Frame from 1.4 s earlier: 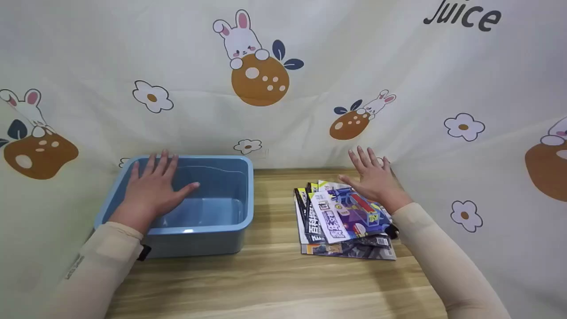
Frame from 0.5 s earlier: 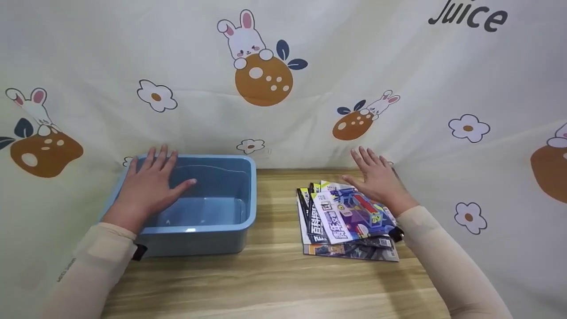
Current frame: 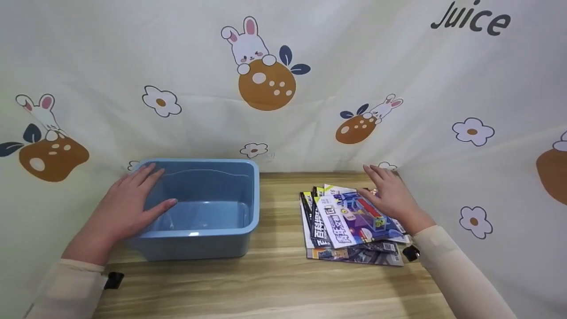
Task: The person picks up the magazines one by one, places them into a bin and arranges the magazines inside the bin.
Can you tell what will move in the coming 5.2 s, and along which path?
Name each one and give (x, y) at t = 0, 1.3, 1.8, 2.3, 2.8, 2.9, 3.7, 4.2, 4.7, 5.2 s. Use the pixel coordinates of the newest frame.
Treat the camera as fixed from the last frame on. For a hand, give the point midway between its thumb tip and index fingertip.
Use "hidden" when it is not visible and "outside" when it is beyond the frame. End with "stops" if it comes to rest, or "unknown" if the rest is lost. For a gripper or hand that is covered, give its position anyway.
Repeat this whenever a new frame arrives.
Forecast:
purple illustrated magazine: (360, 218) (360, 218) (360, 217) (360, 215) (358, 217) (358, 216) (344, 195) (330, 184) (315, 178) (291, 175)
left hand: (166, 190) (146, 206) (146, 206) unknown
right hand: (358, 182) (377, 200) (376, 206) (375, 203) (375, 204) (376, 203) (371, 186) (358, 175) (345, 168) (325, 164)

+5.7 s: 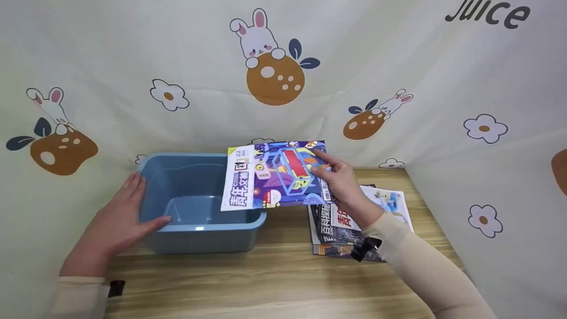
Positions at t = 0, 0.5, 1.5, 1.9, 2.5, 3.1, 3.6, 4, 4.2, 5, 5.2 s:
purple illustrated magazine: (277, 175) (257, 175) (223, 180) (214, 182) (202, 187) (206, 190) (202, 198) (213, 209) stops
right hand: (310, 160) (290, 160) (253, 160) (242, 162) (223, 166) (219, 170) (214, 174) (221, 169) (225, 170) (314, 193) (331, 196)

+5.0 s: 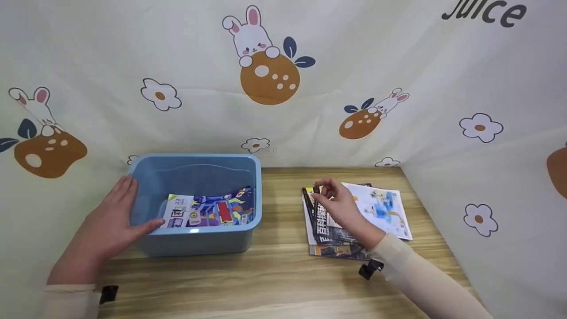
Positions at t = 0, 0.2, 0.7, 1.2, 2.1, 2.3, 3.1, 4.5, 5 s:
white magazine with red title: (371, 208) (371, 208) (371, 208) (371, 208) (367, 209) (366, 209) (367, 209) (364, 190) (353, 188)
right hand: (310, 193) (327, 196) (357, 197) (378, 199) (385, 206) (384, 210) (384, 208) (387, 190) (376, 186)

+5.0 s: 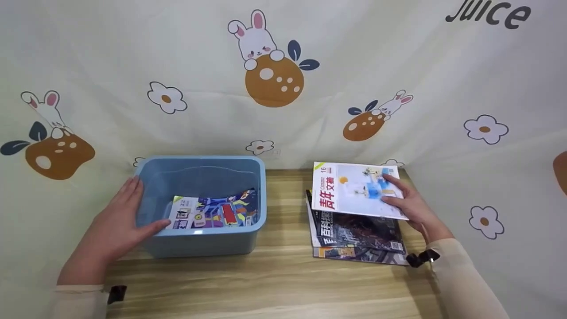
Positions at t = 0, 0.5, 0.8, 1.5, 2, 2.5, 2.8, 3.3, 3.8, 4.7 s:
white magazine with red title: (357, 190) (342, 181) (327, 178) (296, 177) (272, 180) (248, 184) (238, 185) (220, 189) (206, 188) (193, 195)
right hand: (380, 188) (366, 178) (353, 175) (325, 172) (301, 175) (277, 175) (265, 176) (246, 177) (230, 176) (210, 182)

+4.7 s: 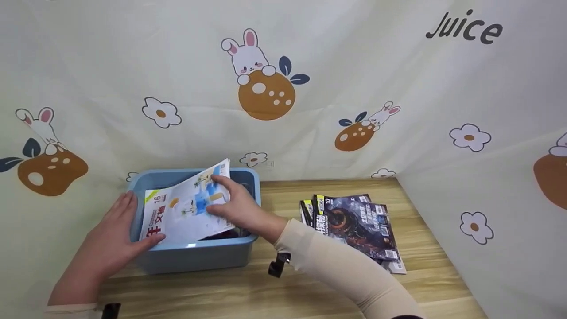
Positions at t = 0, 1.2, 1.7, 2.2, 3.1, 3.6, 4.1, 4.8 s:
white magazine with red title: (188, 208) (205, 225) stops
dark science magazine: (353, 230) (353, 230) (353, 230) (353, 230) (353, 230) (355, 228) (359, 226) (362, 221)
right hand: (205, 194) (210, 193) (283, 200) (348, 219) (377, 224) (376, 225) (378, 224) (382, 218)

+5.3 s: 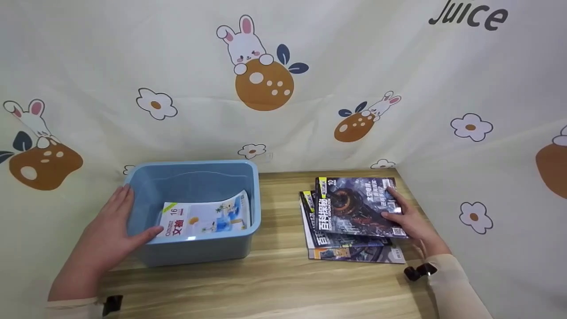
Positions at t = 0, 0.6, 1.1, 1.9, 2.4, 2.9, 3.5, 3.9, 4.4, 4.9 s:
dark science magazine: (359, 206) (347, 193) (335, 188) (311, 179) (293, 176) (266, 177) (231, 188) (216, 188) (202, 192) (195, 193)
right hand: (381, 202) (373, 191) (361, 184) (340, 171) (322, 166) (297, 167) (263, 174) (248, 174) (232, 178) (222, 178)

